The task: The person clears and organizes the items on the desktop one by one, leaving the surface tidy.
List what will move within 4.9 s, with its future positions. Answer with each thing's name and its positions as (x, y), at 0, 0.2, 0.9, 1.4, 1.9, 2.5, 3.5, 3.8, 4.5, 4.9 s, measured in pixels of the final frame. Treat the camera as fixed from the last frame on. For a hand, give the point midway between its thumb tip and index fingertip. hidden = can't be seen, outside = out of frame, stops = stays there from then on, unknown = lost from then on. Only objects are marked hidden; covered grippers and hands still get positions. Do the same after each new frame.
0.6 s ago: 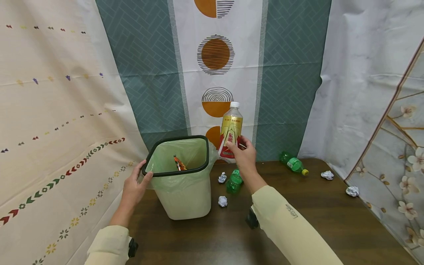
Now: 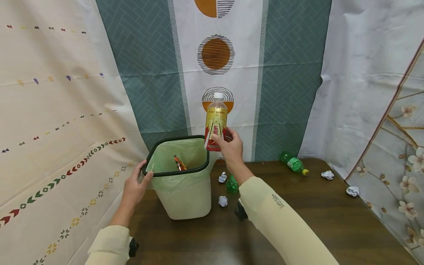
yellow and red labeled bottle with white cap: (215, 124) (209, 123) (186, 135) (186, 167) stops
right hand: (217, 131) (211, 131) (197, 134) (207, 133) (222, 137) (256, 145) (333, 168) (344, 174) (352, 185) (347, 189)

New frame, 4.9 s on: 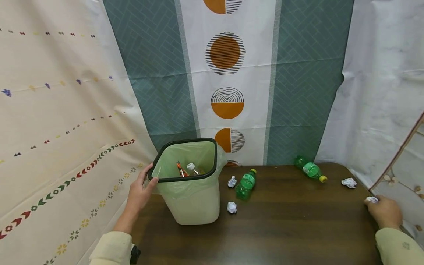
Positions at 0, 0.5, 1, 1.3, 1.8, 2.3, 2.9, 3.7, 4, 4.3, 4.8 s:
crumpled white paper ball: (372, 200) (370, 197) (366, 187) (359, 179) (346, 166) (325, 153) (301, 145) (269, 139) (260, 142) (251, 145) (234, 148)
right hand: (373, 200) (370, 196) (367, 186) (359, 178) (346, 163) (325, 149) (301, 140) (270, 134) (261, 135) (251, 140) (236, 143)

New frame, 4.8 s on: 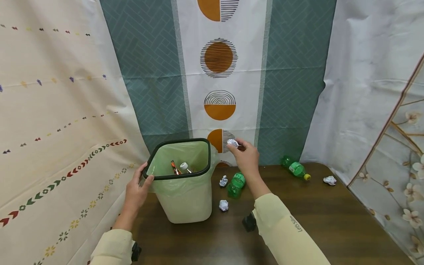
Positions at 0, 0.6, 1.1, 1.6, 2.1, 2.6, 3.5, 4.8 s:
crumpled white paper ball: (233, 144) (222, 149) (210, 152) (200, 152) hidden hidden hidden hidden
right hand: (230, 142) (218, 148) (207, 151) (196, 151) (197, 148) (210, 146) (227, 164) (226, 197)

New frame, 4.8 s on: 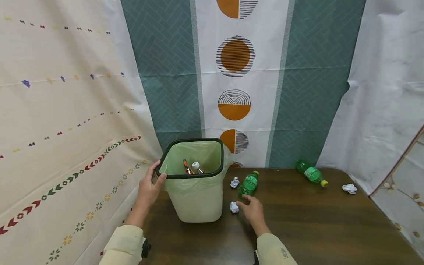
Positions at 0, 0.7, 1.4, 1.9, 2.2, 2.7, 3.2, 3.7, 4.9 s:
crumpled white paper ball: (234, 208) (235, 206) (235, 206) (236, 207) (236, 206) (238, 206) (240, 205) (248, 198) (243, 161)
right hand: (238, 200) (235, 205) (234, 207) (235, 207) (236, 208) (237, 207) (240, 206) (247, 199) (243, 163)

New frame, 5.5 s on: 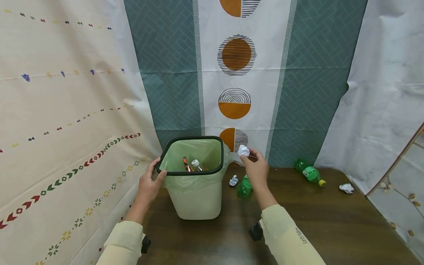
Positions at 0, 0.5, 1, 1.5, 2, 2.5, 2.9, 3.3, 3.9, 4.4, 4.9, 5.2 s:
crumpled white paper ball: (244, 151) (239, 145) (231, 141) (221, 139) (211, 140) hidden hidden hidden hidden hidden hidden hidden
right hand: (242, 152) (238, 146) (229, 142) (220, 141) (210, 141) (206, 141) (211, 140) (221, 139) (241, 142) (252, 154) (256, 166) (255, 174)

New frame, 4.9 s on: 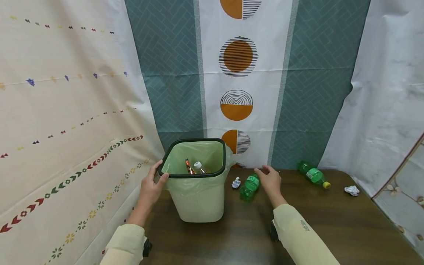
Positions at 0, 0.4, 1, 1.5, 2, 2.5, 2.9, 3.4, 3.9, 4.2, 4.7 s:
green plastic bottle with yellow cap: (250, 186) (250, 186) (250, 182) (250, 181) (250, 181) (251, 183) (255, 184) (258, 187) (265, 187) (269, 182) (263, 169)
right hand: (258, 168) (257, 176) (255, 184) (252, 189) (249, 191) (251, 191) (254, 192) (261, 193) (268, 192) (272, 192) (267, 181)

